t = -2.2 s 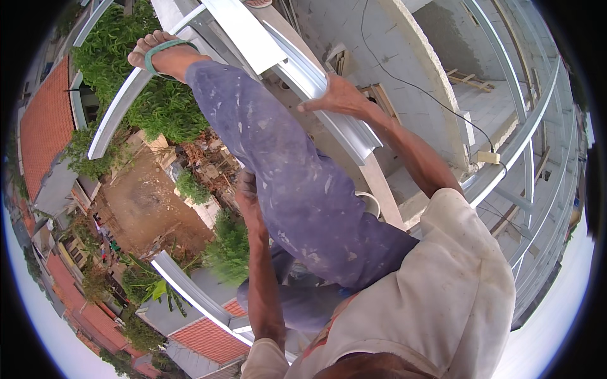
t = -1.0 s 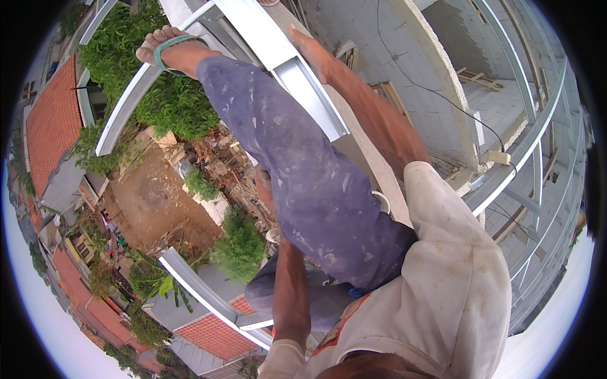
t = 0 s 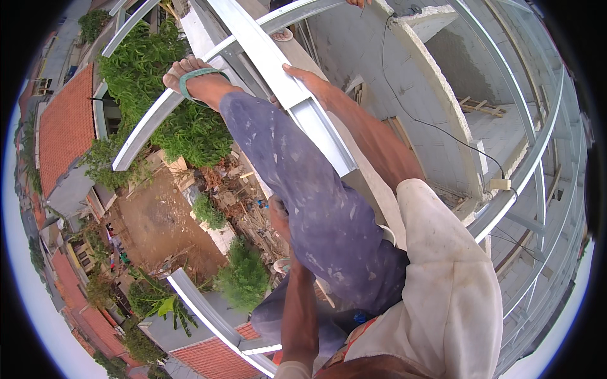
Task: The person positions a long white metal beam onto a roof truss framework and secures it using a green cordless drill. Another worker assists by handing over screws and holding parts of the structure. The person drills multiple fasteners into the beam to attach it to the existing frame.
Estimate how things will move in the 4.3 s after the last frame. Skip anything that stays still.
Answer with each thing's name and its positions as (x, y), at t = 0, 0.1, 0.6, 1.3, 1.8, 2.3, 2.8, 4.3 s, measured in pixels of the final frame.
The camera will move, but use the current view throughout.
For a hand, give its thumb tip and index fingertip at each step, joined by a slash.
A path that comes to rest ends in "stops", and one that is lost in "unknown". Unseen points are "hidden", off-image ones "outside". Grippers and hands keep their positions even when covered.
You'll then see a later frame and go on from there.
short silver metal channel piece: (305, 109) (305, 110) (306, 111) (398, 168) (425, 165) (365, 215) (370, 231) (346, 278)
left hand: (309, 196)/(292, 198) (308, 196)/(292, 197) (301, 195)/(287, 192) (301, 186)/(292, 183) (254, 262)/(241, 257) (236, 311)/(213, 322) (235, 310)/(210, 317) (235, 308)/(208, 313)
right hand: (296, 76)/(284, 92) (299, 81)/(288, 96) (306, 100)/(300, 112) (388, 152)/(376, 161) (426, 211)/(434, 161) (393, 256)/(408, 215) (387, 254)/(407, 226) (365, 320)/(355, 247)

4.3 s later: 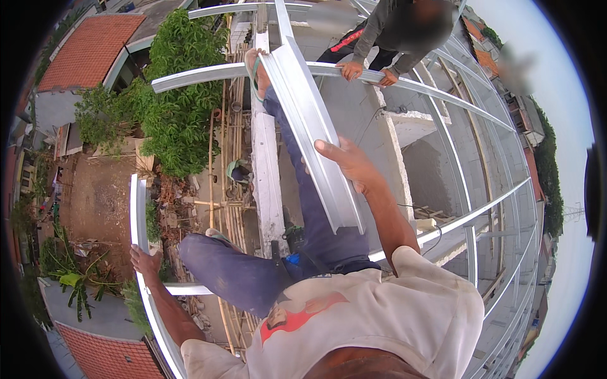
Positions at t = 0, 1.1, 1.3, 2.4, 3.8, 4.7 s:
short silver metal channel piece: (311, 133) (144, 204) (139, 205) (140, 182) stops
left hand: (159, 254)/(132, 244) (136, 245)/(135, 244) (145, 244)/(138, 241) (145, 214)/(137, 220) (143, 196)/(133, 199) (144, 223)/(135, 232)
right hand: (319, 140)/(315, 139) (139, 199)/(142, 202) (136, 203)/(141, 205) (137, 184)/(146, 186) (139, 175)/(150, 162) (143, 189)/(136, 193)

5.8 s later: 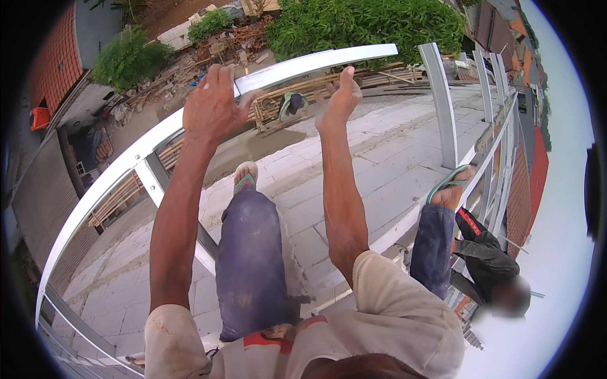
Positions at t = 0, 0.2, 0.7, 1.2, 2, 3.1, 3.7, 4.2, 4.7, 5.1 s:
short silver metal channel piece: (318, 61) (314, 62) (330, 55) (326, 51) (308, 50) (275, 56) (315, 60) (323, 64) (325, 66) (326, 69)
left hand: (257, 93)/(231, 74) (255, 94)/(229, 76) (272, 84)/(263, 62) (274, 82)/(259, 72) (258, 76)/(245, 72) (268, 79)/(252, 73) (111, 173)/(100, 164) (113, 191)/(111, 166) (111, 188)/(109, 162) (118, 192)/(112, 168)
right hand: (351, 68)/(344, 75) (324, 65)/(299, 58) (311, 63)/(298, 57) (303, 58)/(291, 53) (296, 51)/(284, 56) (288, 40)/(296, 44) (304, 46)/(301, 51) (315, 50)/(310, 57) (324, 48)/(320, 60) (330, 46)/(327, 61)

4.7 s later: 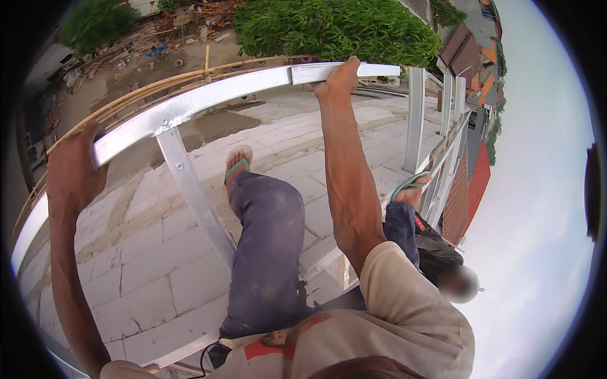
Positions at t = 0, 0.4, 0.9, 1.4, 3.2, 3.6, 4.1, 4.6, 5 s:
short silver metal channel piece: (346, 71) (347, 74) (339, 70) (338, 72) (358, 141) (363, 124) (376, 126) (342, 100) (327, 72)
left hand: (93, 164)/(94, 126) (99, 170)/(95, 136) (90, 164)/(96, 133) (92, 163)/(94, 129) (96, 144)/(92, 118) (92, 142)/(91, 114) (94, 143)/(93, 117) (95, 150)/(95, 118) (92, 158)/(90, 129)
right hand: (356, 57)/(339, 63) (363, 58)/(345, 66) (351, 59)/(334, 72) (345, 62)/(327, 66) (383, 135)/(357, 116) (362, 128)/(368, 105) (365, 138)/(383, 106) (361, 106)/(369, 88) (332, 77)/(345, 55)

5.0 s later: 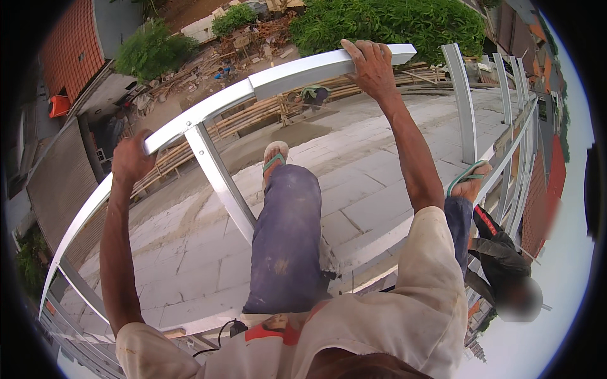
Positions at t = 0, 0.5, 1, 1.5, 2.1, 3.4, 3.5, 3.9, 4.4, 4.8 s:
short silver metal channel piece: (337, 63) (331, 60) (330, 62) (331, 56) (341, 56) (340, 52) (343, 51) (341, 56) (338, 57) (340, 62)
left hand: (150, 153)/(148, 134) (153, 154)/(149, 132) (151, 155)/(149, 135) (180, 122)/(169, 92) (302, 76)/(291, 61) (312, 73)/(300, 56) (316, 73)/(303, 55) (321, 66)/(310, 54) (316, 61)/(312, 54) (289, 98)/(259, 69)
right hand: (347, 68)/(344, 43) (340, 69)/(347, 45) (340, 69)/(343, 45) (332, 64)/(339, 43) (332, 85)/(336, 51) (343, 42)/(327, 65) (347, 40)/(331, 63) (356, 40)/(338, 40) (346, 40)/(334, 46) (351, 47)/(339, 53)

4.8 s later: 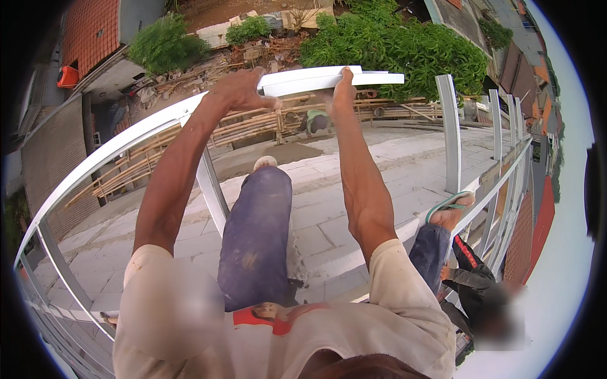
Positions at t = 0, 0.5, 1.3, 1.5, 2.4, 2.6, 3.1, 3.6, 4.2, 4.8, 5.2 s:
short silver metal channel piece: (332, 81) (339, 106) (326, 94) (318, 80) (325, 72) (323, 69) (313, 72) (309, 74) (311, 74) (318, 74) (319, 73)
left hand: (279, 106)/(258, 77) (283, 88)/(261, 80) (270, 87)/(247, 72) (270, 107)/(252, 72) (251, 94)/(243, 73) (252, 96)/(247, 72) (249, 97)/(249, 75) (253, 97)/(254, 71) (255, 97)/(246, 77) (255, 98)/(253, 76) (253, 97)/(252, 75)
right hand: (345, 68)/(333, 73) (361, 97)/(349, 92) (347, 86)/(325, 101) (344, 83)/(317, 93) (337, 83)/(317, 65) (340, 86)/(318, 66) (339, 89)/(317, 71) (341, 87)/(321, 70) (339, 87)/(317, 72) (331, 89)/(310, 70) (331, 88)/(309, 68)

